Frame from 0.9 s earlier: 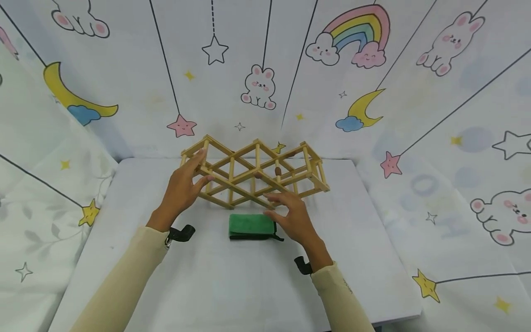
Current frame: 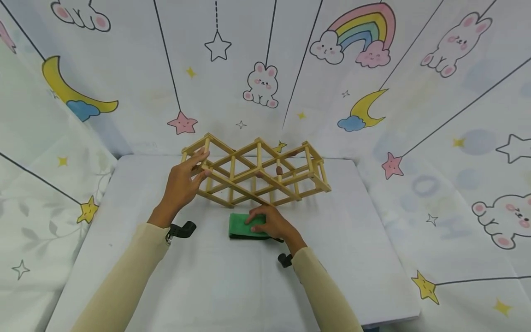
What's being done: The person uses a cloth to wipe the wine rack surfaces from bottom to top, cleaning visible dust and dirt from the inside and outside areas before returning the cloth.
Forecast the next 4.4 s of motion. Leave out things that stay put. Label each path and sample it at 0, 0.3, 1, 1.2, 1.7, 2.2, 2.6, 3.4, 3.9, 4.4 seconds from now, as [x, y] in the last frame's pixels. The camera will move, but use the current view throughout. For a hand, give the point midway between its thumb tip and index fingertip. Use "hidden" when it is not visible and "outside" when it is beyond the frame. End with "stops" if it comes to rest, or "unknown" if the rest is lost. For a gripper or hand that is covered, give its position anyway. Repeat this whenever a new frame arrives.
green cloth with black trim: [251, 227] [252, 229] [263, 225] [280, 215] [317, 196] [319, 211] [321, 197] [325, 207] [325, 201] [308, 198]
right hand: [250, 229] [253, 235] [260, 224] [278, 210] [315, 188] [322, 200] [324, 191] [326, 196] [329, 193] [311, 191]

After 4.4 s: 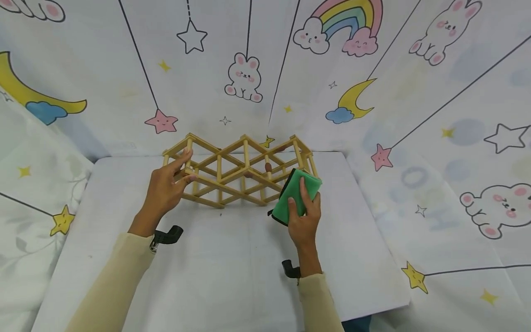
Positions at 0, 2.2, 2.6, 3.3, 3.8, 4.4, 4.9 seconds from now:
green cloth with black trim: [296, 197] [237, 216] [245, 211] [267, 200] [269, 198] [269, 197] [257, 198]
right hand: [300, 189] [235, 203] [242, 197] [265, 187] [264, 185] stops

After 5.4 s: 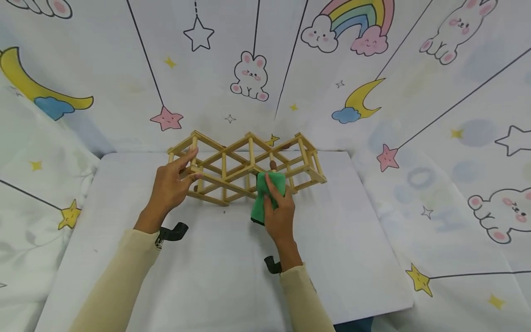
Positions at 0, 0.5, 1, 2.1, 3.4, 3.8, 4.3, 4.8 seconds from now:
green cloth with black trim: [268, 198] [258, 197] [240, 203] [234, 207] [204, 206] [218, 215] [226, 216] [222, 213]
left hand: [200, 161] [197, 160] [201, 143] stops
right hand: [267, 185] [254, 189] [238, 191] [237, 191] [197, 195] [209, 200] [216, 201] [213, 199]

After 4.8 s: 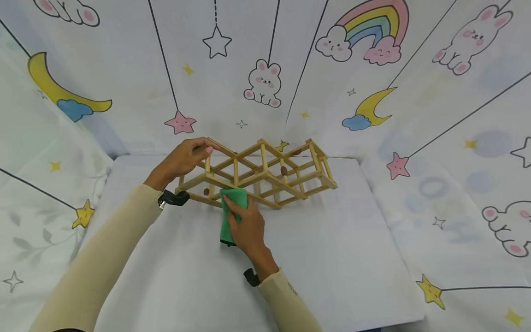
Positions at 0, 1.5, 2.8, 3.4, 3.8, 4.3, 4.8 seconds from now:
green cloth with black trim: [233, 217] [207, 221] [201, 212] [196, 215] [198, 211] [192, 219] [190, 219]
right hand: [225, 202] [204, 206] [195, 198] [194, 198] [194, 197] [183, 208] [182, 209]

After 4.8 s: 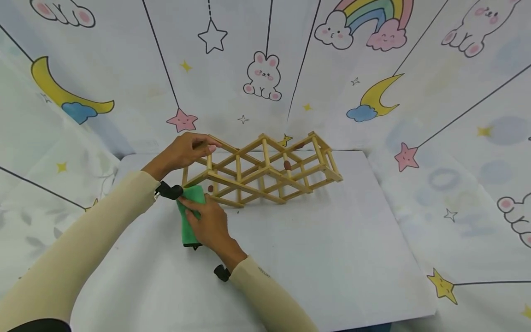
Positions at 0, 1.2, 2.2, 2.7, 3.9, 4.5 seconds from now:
green cloth with black trim: [192, 216] [214, 220] [229, 217] [237, 215] [247, 210] [267, 211]
right hand: [184, 206] [203, 207] unknown

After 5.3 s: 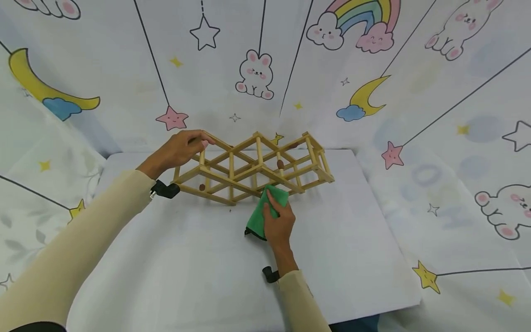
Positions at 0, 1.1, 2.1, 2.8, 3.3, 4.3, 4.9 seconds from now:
green cloth with black trim: [266, 212] [295, 214] [296, 212] [251, 220] [236, 225] [230, 224] [236, 223]
right hand: [267, 196] [297, 199] [298, 195] [247, 203] [232, 208] [224, 209] [240, 204]

